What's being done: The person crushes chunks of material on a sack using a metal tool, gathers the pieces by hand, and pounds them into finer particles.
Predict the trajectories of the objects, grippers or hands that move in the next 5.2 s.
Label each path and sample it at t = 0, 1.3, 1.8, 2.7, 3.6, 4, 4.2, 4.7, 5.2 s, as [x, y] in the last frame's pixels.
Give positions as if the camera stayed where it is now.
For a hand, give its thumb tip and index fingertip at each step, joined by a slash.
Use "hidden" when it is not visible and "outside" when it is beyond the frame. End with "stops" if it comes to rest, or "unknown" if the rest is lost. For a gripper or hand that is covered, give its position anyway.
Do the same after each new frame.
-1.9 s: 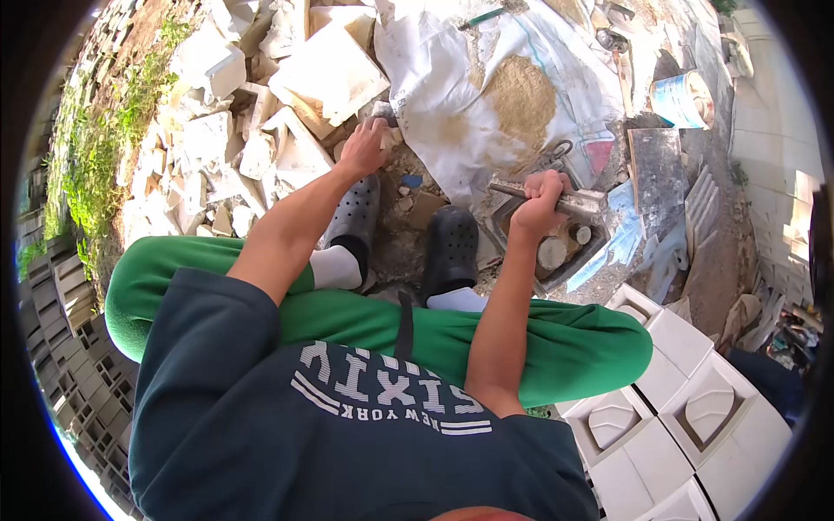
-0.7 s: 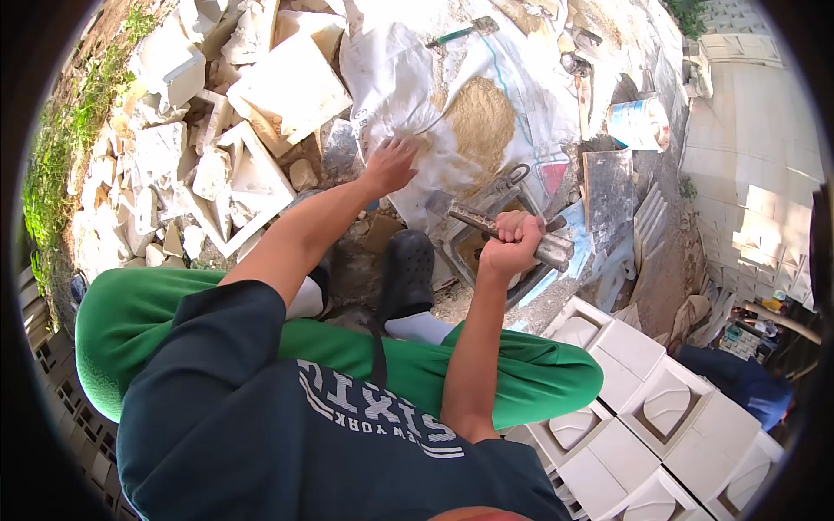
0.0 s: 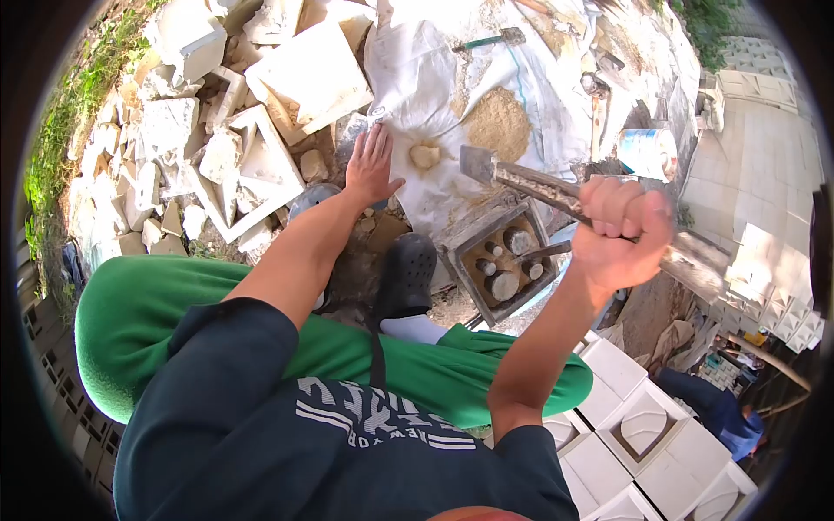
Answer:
metal pounding tool: [593, 212] [544, 155] [493, 158] [543, 164] [544, 169] [532, 159] [541, 162] [507, 154] [495, 160]
left hand: [402, 180]/[390, 136] [380, 187]/[391, 144] [384, 185]/[393, 142] stops
right hand: [647, 200]/[636, 232] [568, 123]/[565, 151] [496, 136]/[495, 157] [562, 138]/[560, 163] [558, 140]/[558, 169] [545, 134]/[541, 154] [555, 134]/[550, 155] [512, 130]/[511, 151] [497, 138]/[494, 161]

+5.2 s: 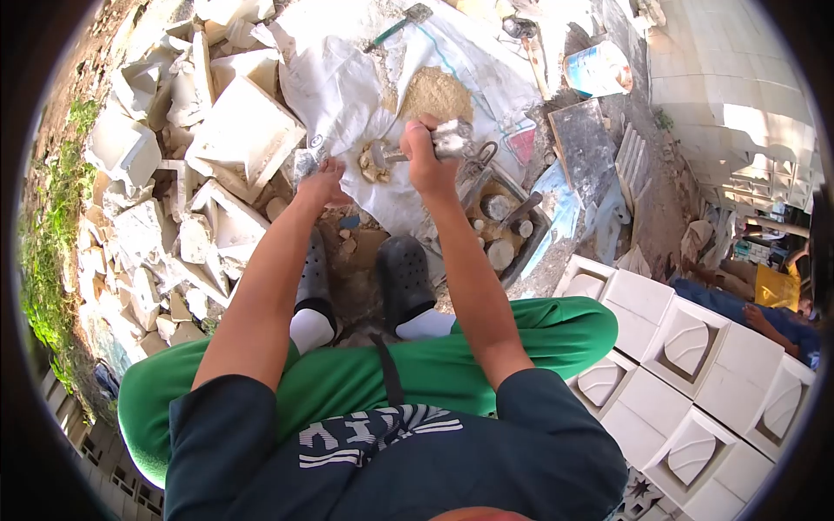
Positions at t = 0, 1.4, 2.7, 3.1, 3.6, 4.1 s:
metal pounding tool: [420, 147] [463, 137] [400, 129] [418, 139] [429, 134] [433, 124]
right hand: [413, 126]/[419, 149] [452, 105]/[463, 132] [398, 103]/[408, 120] [411, 116]/[419, 133] [433, 108]/[441, 128] [434, 96]/[441, 113]

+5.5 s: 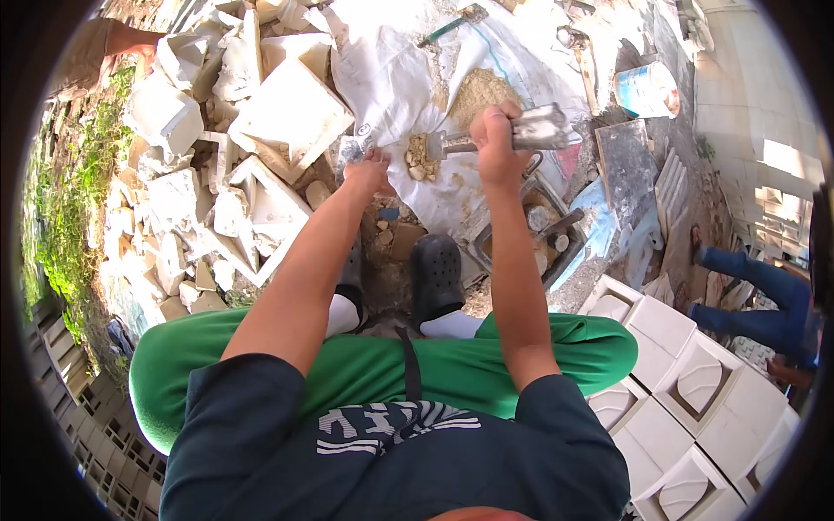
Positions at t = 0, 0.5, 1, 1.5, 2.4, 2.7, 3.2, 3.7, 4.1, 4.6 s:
metal pounding tool: [495, 138] [474, 143] [469, 149] [466, 147] [498, 146] [482, 144] [484, 147] [503, 141] [475, 145] [499, 132]
right hand: [487, 109]/[489, 132] [477, 115]/[481, 136] [460, 127]/[463, 146] [463, 119]/[467, 138] [496, 116]/[501, 141] [474, 113]/[483, 135] [478, 119]/[481, 139] [503, 110]/[504, 130] [474, 118]/[476, 134] [505, 102]/[507, 117]

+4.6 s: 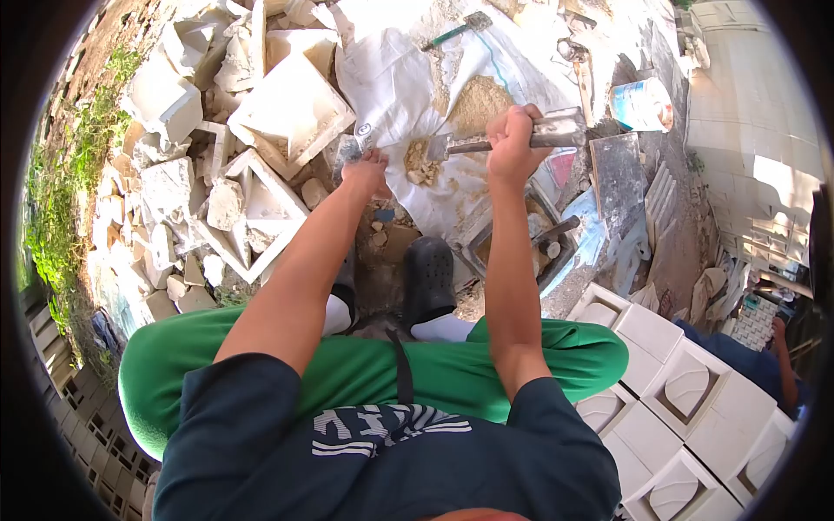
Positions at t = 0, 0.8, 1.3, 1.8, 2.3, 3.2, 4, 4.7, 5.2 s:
metal pounding tool: [506, 138] [480, 136] [492, 137] [515, 143] [492, 133] [473, 165] [526, 181] [468, 174] [471, 171]
left hand: [382, 188]/[385, 152] [384, 188]/[386, 155] [381, 198]/[384, 160] [386, 199]/[385, 155] [385, 196]/[383, 155] [397, 186]/[380, 178] [392, 186]/[387, 188] stops
right hand: [513, 110]/[515, 124] [485, 111]/[489, 127] [496, 110]/[503, 124] [530, 119]/[531, 133] [504, 95]/[500, 117] [481, 135]/[487, 159] [550, 149]/[546, 179] [478, 142]/[483, 168] [478, 143]/[479, 165]

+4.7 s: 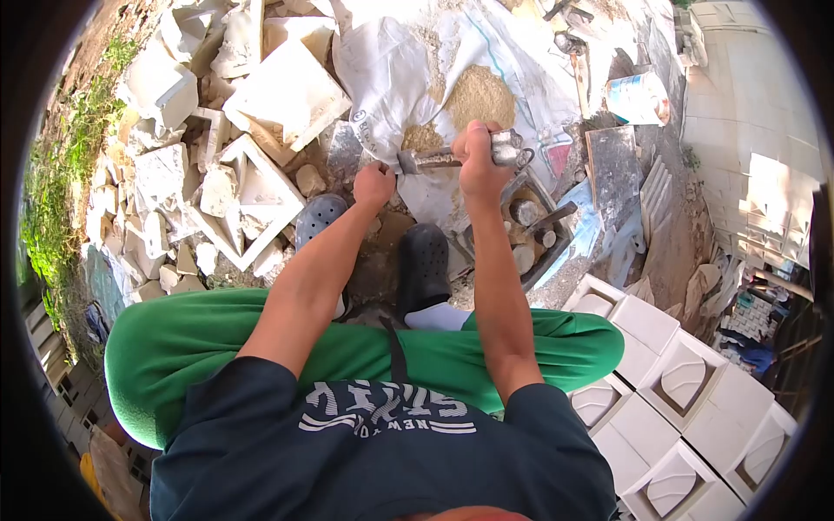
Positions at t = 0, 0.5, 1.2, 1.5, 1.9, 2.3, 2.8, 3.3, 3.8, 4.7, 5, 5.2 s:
metal pounding tool: [465, 155] [468, 151] [507, 175] [472, 165] [468, 162] [470, 165] [466, 162] [457, 161] [483, 148] [482, 147] [514, 136] [464, 134]
right hand: [475, 124]/[480, 149] [476, 124]/[477, 146] [515, 144]/[511, 174] [479, 149]/[477, 169] [475, 143]/[471, 162] [486, 142]/[488, 168] [480, 136]/[482, 162] [469, 133]/[467, 154] [504, 117]/[502, 133] [507, 116]/[502, 134] [534, 95]/[530, 124] [471, 103]/[467, 123]

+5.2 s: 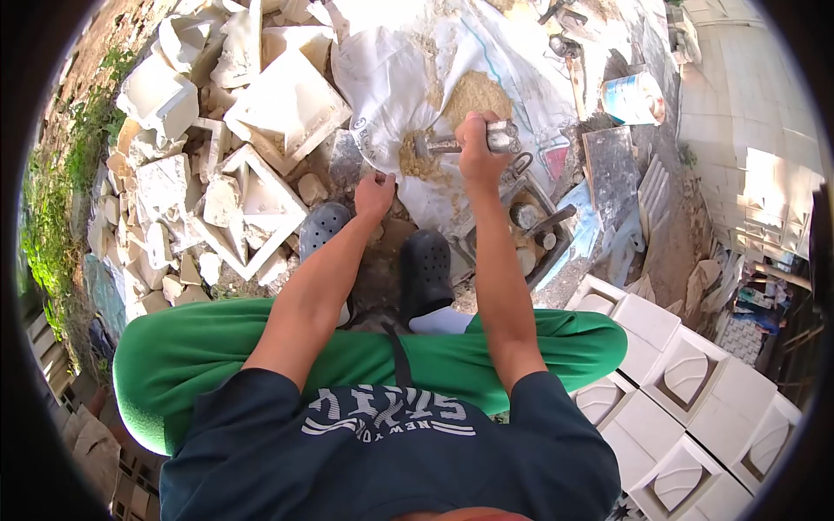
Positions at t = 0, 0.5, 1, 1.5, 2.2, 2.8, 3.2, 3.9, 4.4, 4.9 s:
metal pounding tool: [465, 142] [457, 139] [479, 147] [482, 148] [520, 180] [488, 155] [464, 148] [507, 149] [506, 153] [505, 158]
right hand: [471, 111]/[468, 131] [455, 109]/[454, 128] [476, 117]/[476, 139] [483, 112]/[481, 126] [548, 145]/[546, 156] [511, 123]/[516, 149] [477, 113]/[474, 133] [517, 114]/[522, 147] [520, 115]/[525, 148] [516, 121]/[519, 152]

